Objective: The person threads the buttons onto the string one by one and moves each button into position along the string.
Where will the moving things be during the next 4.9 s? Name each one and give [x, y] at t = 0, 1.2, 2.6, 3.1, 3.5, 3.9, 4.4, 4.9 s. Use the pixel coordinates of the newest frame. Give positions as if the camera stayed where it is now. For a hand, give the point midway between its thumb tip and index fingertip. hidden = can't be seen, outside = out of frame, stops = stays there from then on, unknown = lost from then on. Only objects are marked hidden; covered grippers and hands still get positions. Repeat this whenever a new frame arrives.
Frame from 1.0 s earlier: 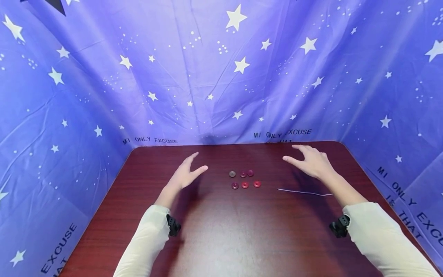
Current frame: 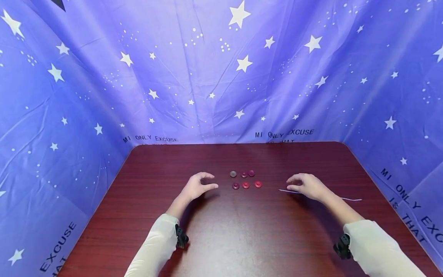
thin pale string: [342, 199] [315, 192] [306, 191] [303, 192] [302, 191] [301, 191] [297, 188] [291, 188]
left hand: [218, 183] [233, 187] [240, 186] [241, 187] [240, 187] [238, 185] [238, 182] [240, 181]
right hand: [292, 186] [284, 191] [278, 189] [275, 188] [274, 188] [273, 187] [269, 185] [264, 183]

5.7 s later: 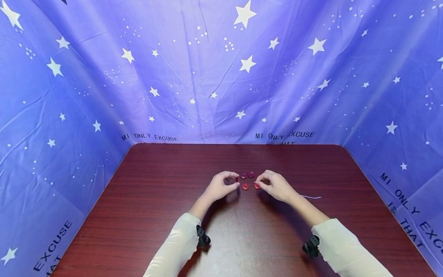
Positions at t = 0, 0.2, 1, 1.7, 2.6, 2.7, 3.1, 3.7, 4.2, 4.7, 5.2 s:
thin pale string: [304, 195] [302, 195] [297, 195] [292, 195] stops
dark purple button: [237, 180] [238, 180] [242, 181] stops
right hand: [261, 184] [260, 184] [254, 185] [252, 186] [253, 187] [252, 187] [252, 187] [250, 187] stops

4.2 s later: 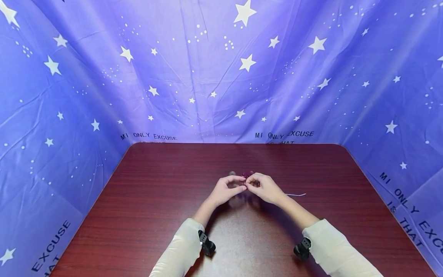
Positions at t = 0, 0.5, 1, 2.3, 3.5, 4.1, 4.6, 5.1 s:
thin pale string: [290, 195] [290, 194] [290, 195] [260, 196] [290, 195] stops

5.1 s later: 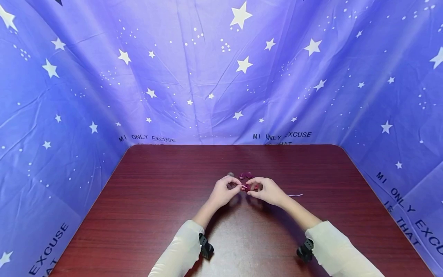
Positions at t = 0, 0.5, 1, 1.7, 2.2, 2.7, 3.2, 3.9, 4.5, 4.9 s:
thin pale string: [290, 195] [247, 187] [249, 188] [251, 188] [253, 189] [255, 190] [257, 190] [259, 190] [261, 190] [263, 190]
dark purple button: [248, 187] [251, 187] [253, 188] [256, 188] [258, 188] [260, 188] [262, 189] [263, 189] [266, 188] [268, 189]
left hand: [244, 187] [243, 187] [242, 188] [241, 189] [240, 190] [240, 192] [239, 193] stops
right hand: [251, 190] [253, 191] [255, 191] [258, 191] [261, 191] [262, 191] [264, 191] [266, 192] [269, 192] [271, 191]

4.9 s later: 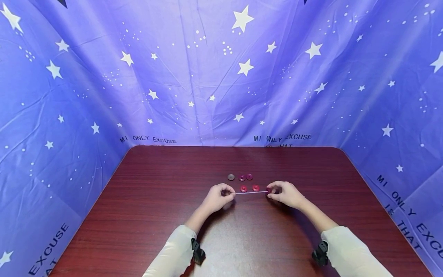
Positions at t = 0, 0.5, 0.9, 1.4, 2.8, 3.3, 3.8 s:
dark purple button: [269, 191] [271, 191] [274, 190] [276, 190] [284, 191] stops
right hand: [271, 193] [274, 193] [276, 192] [279, 192] [286, 193] [289, 193] [291, 194]

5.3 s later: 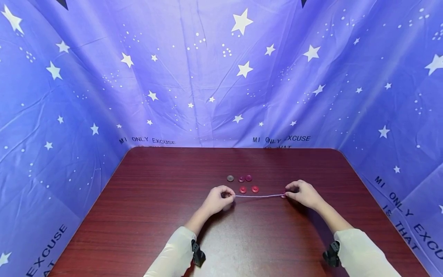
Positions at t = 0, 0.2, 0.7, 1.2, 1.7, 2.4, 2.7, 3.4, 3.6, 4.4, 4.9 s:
thin pale string: [270, 196] [270, 196] [270, 196] [270, 196] [269, 196] [266, 198] [260, 198] [290, 196] [281, 196] stops
right hand: [290, 193] [289, 191] [285, 189] [279, 189] [272, 189] [264, 190] [259, 192] [249, 195] [247, 195] stops

